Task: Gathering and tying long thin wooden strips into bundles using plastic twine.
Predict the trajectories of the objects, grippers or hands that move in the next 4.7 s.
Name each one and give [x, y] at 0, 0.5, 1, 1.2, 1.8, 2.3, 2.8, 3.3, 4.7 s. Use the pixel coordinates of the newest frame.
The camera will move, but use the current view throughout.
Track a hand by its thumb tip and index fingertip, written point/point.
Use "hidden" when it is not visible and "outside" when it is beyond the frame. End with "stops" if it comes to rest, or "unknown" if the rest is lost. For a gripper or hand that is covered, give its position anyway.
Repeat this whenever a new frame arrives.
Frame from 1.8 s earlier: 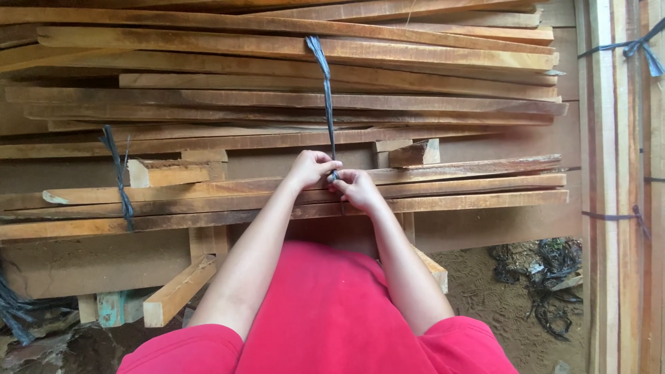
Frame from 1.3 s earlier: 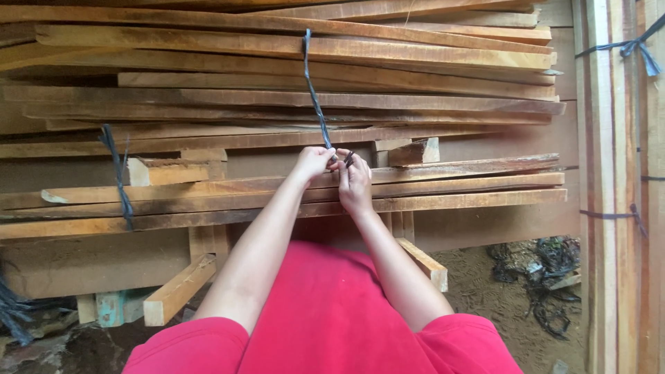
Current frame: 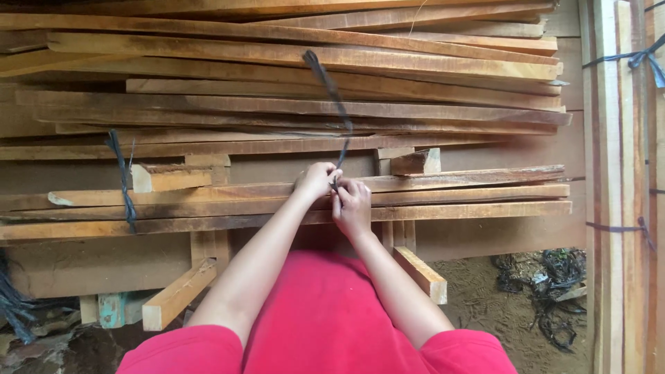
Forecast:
left hand: [337, 173]/[338, 175] [333, 174]/[328, 181] [334, 167]/[329, 174] [336, 164]/[338, 174] [344, 173]/[338, 172] [346, 183]/[341, 178] [347, 183]/[342, 177] [348, 176]/[344, 177] [337, 174]/[338, 177]
right hand: [332, 191]/[335, 196] [337, 183]/[341, 189] [340, 181]/[341, 185] [343, 184]/[342, 187] [336, 198]/[339, 202] [340, 195]/[344, 196] [337, 205]/[341, 210] [359, 171]/[353, 183] [329, 204]/[331, 215]

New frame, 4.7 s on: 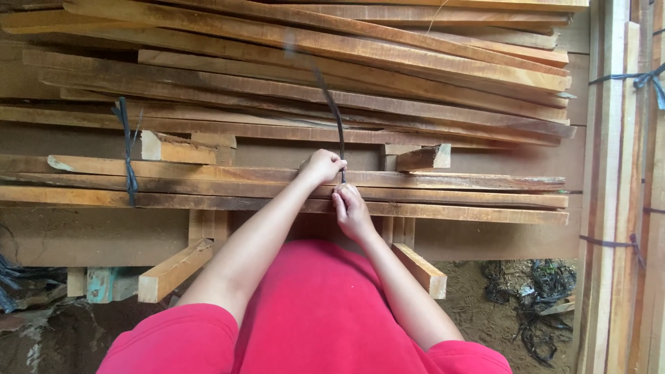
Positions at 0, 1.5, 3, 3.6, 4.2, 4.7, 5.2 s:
length of blue-black plastic twine: [344, 171] [340, 162] [347, 165] [350, 159] [349, 168] stops
left hand: [344, 166]/[344, 169] [335, 157]/[341, 162] [348, 167]/[346, 162] [343, 166]/[344, 164] [348, 164]/[346, 161] [350, 155]/[343, 158] [349, 151]/[342, 155]
right hand: [334, 194]/[336, 206] [361, 159]/[349, 172] [347, 155]/[345, 161] [347, 165]/[343, 159] [335, 174]/[348, 174] [349, 168]/[357, 171] [350, 194]/[354, 197]

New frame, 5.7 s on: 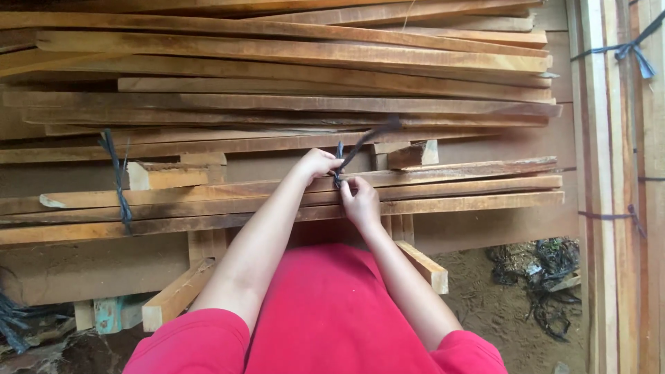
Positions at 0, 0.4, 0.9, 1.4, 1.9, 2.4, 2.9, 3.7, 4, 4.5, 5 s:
bundle of brown wooden strips: [268, 204] [268, 204] [268, 204] [268, 204] [268, 204] [277, 199] [272, 200] [273, 198] [269, 199] [260, 219] [257, 222]
length of blue-black plastic twine: [338, 175] [337, 173] [336, 177] [334, 180] [335, 180] [335, 172] [333, 169] [338, 159] [337, 161] [343, 229] [362, 236]
left hand: [345, 164]/[339, 163] [342, 160]/[331, 162] [341, 157]/[324, 159] [335, 156]/[332, 159] [321, 154]/[320, 158] [273, 182]/[265, 174] [273, 184]/[264, 175] [270, 182]/[267, 173] [272, 184]/[266, 173] [267, 238]/[257, 198] [259, 239]/[257, 199]
right hand: [343, 184]/[344, 185] [343, 180]/[336, 180] [343, 184]/[337, 193] [339, 191]/[336, 200] [353, 192]/[352, 190] [335, 173]/[341, 172] [335, 172]/[341, 171] [283, 200]/[291, 178] [278, 205]/[294, 182] [285, 235]/[284, 200] [288, 243]/[296, 204]

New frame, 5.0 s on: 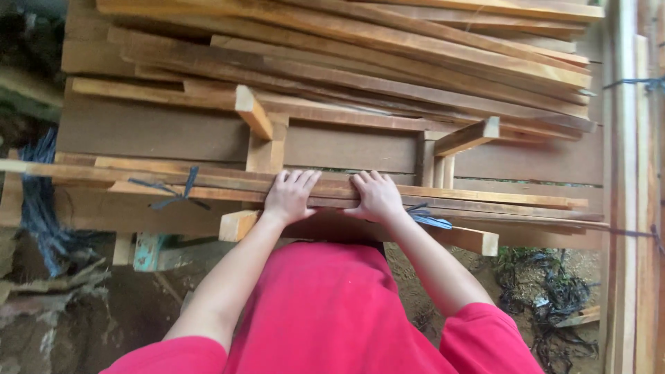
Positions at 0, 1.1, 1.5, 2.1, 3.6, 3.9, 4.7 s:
bundle of brown wooden strips: [317, 192] [320, 195] [317, 188] [321, 193] [323, 172] [319, 173] [315, 167]
length of blue-black plastic twine: [418, 215] [416, 223] [407, 220] [393, 216] [409, 155] [397, 164] [391, 154]
left hand: [311, 212]/[319, 171] [321, 213]/[315, 175] [324, 212]/[315, 174] [289, 178]/[306, 189] [302, 160]/[303, 178] [293, 167]/[296, 172] [265, 147]/[281, 167]
right hand: [344, 214]/[355, 181] [343, 212]/[352, 180] [334, 193]/[349, 183] [326, 187]/[334, 190] [332, 164]/[349, 163] [329, 207]/[329, 156] [331, 197]/[333, 145]

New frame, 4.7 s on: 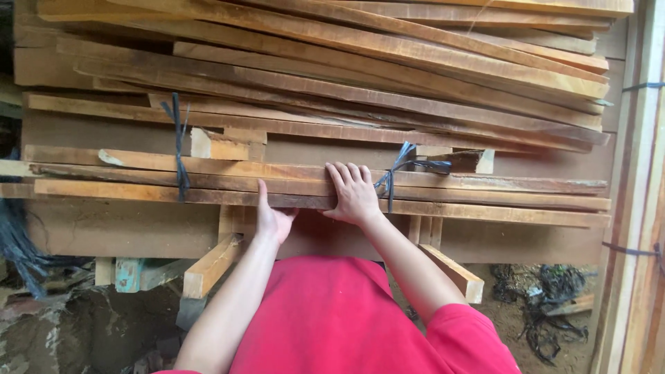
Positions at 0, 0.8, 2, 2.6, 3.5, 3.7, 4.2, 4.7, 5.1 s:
bundle of brown wooden strips: [310, 188] [312, 192] [313, 181] [316, 186] [363, 264] [423, 288] outside outside outside
length of blue-black plastic twine: [391, 175] [394, 178] [397, 185] [397, 183] [525, 325] outside outside outside outside
left hand: [255, 172]/[275, 184] [268, 171]/[279, 187] [271, 168]/[274, 184] [269, 178]/[271, 181] [302, 218]/[301, 203] [367, 237]/[356, 213] [660, 206]/[595, 189] outside/[661, 184] outside/[645, 168]
right hand: [328, 217]/[329, 163] [329, 218]/[331, 166] [357, 187]/[373, 171] [362, 186]/[374, 178] [446, 261]/[459, 228] [503, 293]/[510, 263] outside/[650, 291] outside [662, 281]/[633, 283]

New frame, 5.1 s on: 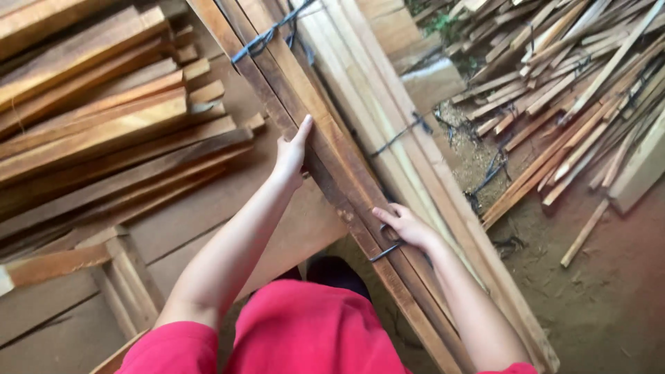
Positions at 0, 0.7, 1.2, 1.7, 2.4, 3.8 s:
bundle of brown wooden strips: [327, 161] [336, 166] [335, 163] [328, 150] [329, 151] [295, 165]
length of blue-black plastic twine: [388, 248] [379, 239] [375, 234] [367, 222] stops
left hand: [314, 114]/[296, 130] [307, 113]/[290, 130] [309, 108]/[287, 128] [307, 131]/[279, 127] [301, 130]/[269, 130] [29, 253]/[9, 238]
right hand: [375, 212]/[380, 217] [356, 206]/[364, 214] [354, 203]/[363, 211] [336, 244]/[367, 201] [331, 235]/[351, 202] [144, 248]/[147, 201]

